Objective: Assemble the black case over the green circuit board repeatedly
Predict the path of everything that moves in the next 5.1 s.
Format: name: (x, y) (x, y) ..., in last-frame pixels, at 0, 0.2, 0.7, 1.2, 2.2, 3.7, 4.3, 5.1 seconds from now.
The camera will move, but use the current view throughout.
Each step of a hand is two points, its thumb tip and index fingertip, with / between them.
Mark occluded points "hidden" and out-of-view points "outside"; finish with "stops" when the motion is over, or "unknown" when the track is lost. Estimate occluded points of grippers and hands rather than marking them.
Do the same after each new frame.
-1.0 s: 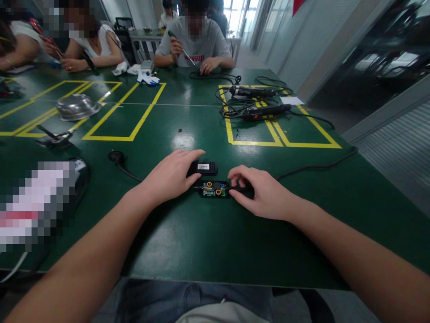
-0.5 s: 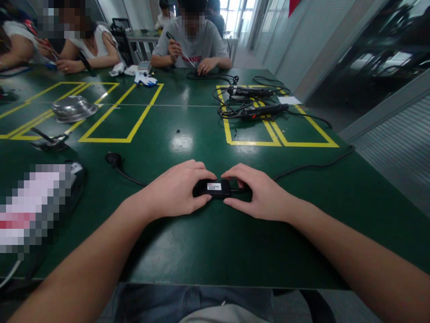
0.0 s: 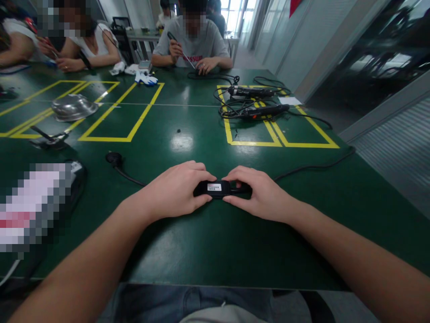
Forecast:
black case cover with white label: (215, 188) (215, 189) (200, 166) (201, 167) (201, 167) (215, 189) (204, 169) (203, 169)
left hand: (209, 198)/(216, 186) (209, 197)/(214, 186) (196, 173)/(197, 167) (200, 191)/(198, 194) (199, 186)/(200, 183) (211, 199)/(218, 186) (199, 176)/(199, 172) (200, 189)/(196, 188)
right hand: (224, 199)/(222, 188) (224, 199)/(222, 188) (229, 192)/(231, 186) (228, 192)/(230, 192) (230, 192)/(230, 190) (224, 198)/(222, 186) (230, 192)/(227, 192) (232, 188)/(230, 190)

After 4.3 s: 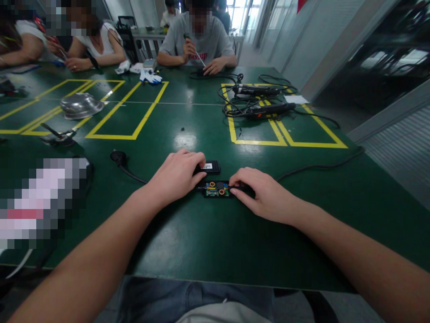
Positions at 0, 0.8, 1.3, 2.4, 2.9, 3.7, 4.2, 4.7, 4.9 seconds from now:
black case cover with white label: (207, 167) (207, 167) (207, 167) (207, 167) (207, 166) (211, 167) (208, 167) (217, 174) (219, 180)
left hand: (203, 173)/(202, 170) (203, 186)/(199, 185) (197, 189)/(196, 190) (198, 189)/(197, 192) (203, 170)/(210, 163) (205, 175)/(215, 166) (205, 173)/(213, 166) (211, 181)/(222, 168) (212, 187)/(223, 174)
right hand: (233, 189)/(230, 190) (235, 186)/(234, 187) (235, 188)/(233, 190) (234, 188)/(234, 190) (240, 190)/(231, 189) (234, 186)/(234, 192) (237, 185)/(235, 190) (240, 184)/(233, 171) (242, 188)/(231, 171)

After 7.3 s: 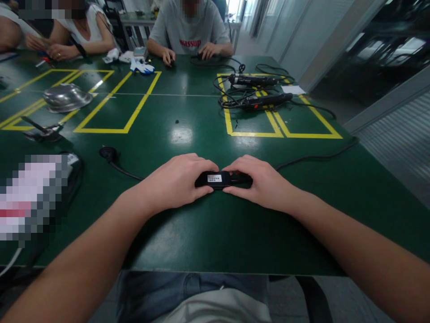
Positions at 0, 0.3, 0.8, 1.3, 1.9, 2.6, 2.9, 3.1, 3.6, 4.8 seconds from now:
black case cover with white label: (214, 179) (215, 179) (214, 179) (214, 179) (207, 162) (206, 163) (206, 163) (206, 163) (206, 163) (214, 169)
left hand: (210, 188)/(217, 176) (210, 188)/(216, 176) (209, 188)/(216, 177) (210, 187)/(215, 177) (203, 168)/(202, 161) (197, 182)/(193, 184) (197, 184)/(194, 184) (199, 184)/(194, 186) (193, 183)/(192, 185) (208, 175)/(217, 160)
right hand: (224, 188)/(222, 178) (224, 189)/(222, 178) (223, 189)/(222, 177) (224, 189)/(221, 178) (228, 184)/(230, 174) (230, 182)/(230, 182) (228, 182)/(230, 182) (230, 181)/(230, 182) (234, 182)/(232, 183) (234, 187)/(228, 160)

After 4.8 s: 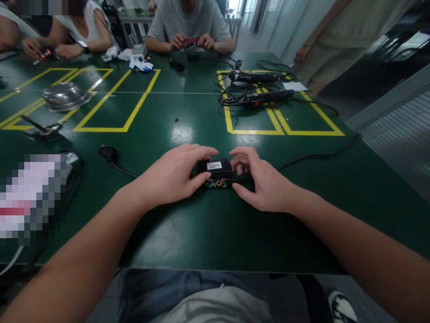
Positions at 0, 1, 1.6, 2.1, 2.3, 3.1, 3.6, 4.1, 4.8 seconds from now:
black case cover with white label: (214, 167) (216, 178) (216, 179) (215, 179) (215, 179) (209, 158) (206, 162) stops
left hand: (208, 173)/(217, 158) (208, 186)/(217, 176) (209, 187)/(217, 177) (210, 187)/(217, 177) (208, 188)/(213, 179) (202, 168)/(202, 162) (200, 179)/(197, 180) (202, 184)/(198, 186) (195, 184)/(198, 186)
right hand: (234, 185)/(228, 158) (226, 188)/(222, 177) (226, 188)/(219, 178) (225, 189)/(221, 178) (226, 188)/(221, 178) (232, 184)/(231, 170) (232, 182)/(232, 182) (233, 182)/(234, 182) (235, 182)/(237, 184)

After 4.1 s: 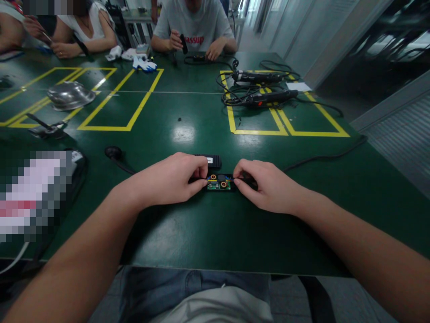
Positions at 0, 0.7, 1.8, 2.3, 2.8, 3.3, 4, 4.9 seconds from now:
black case cover with white label: (209, 161) (209, 161) (207, 161) (216, 172) (220, 177) stops
left hand: (205, 183)/(201, 186) (197, 184)/(201, 186) (204, 167)/(216, 159) (215, 181)/(225, 166) (222, 187)/(228, 175) (222, 191)/(228, 178) stops
right hand: (235, 182)/(237, 182) (238, 182)/(240, 185) (239, 183)/(239, 183) (244, 188)/(235, 167) (239, 191)/(229, 169) (245, 192)/(228, 167) (228, 190)/(228, 179) (228, 189)/(228, 180)

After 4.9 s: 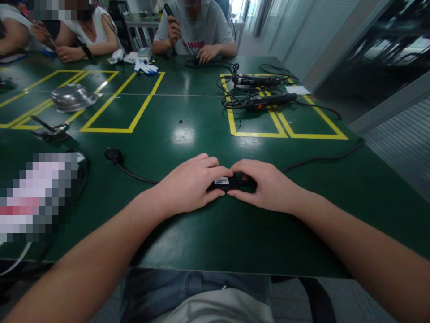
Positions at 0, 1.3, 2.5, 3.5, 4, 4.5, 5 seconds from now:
black case cover with white label: (222, 181) (221, 181) (221, 181) (221, 181) (212, 160) (211, 164) (211, 164)
left hand: (223, 190)/(230, 180) (223, 191)/(230, 178) (219, 190)/(227, 179) (220, 190)/(226, 179) (211, 169)/(215, 159) (208, 178)/(204, 179) (208, 184)/(205, 187)
right hand: (228, 190)/(228, 181) (229, 191)/(228, 181) (228, 191)/(227, 180) (229, 191)/(227, 181) (234, 181)/(236, 167) (238, 186)/(239, 184) (237, 185)/(238, 185)

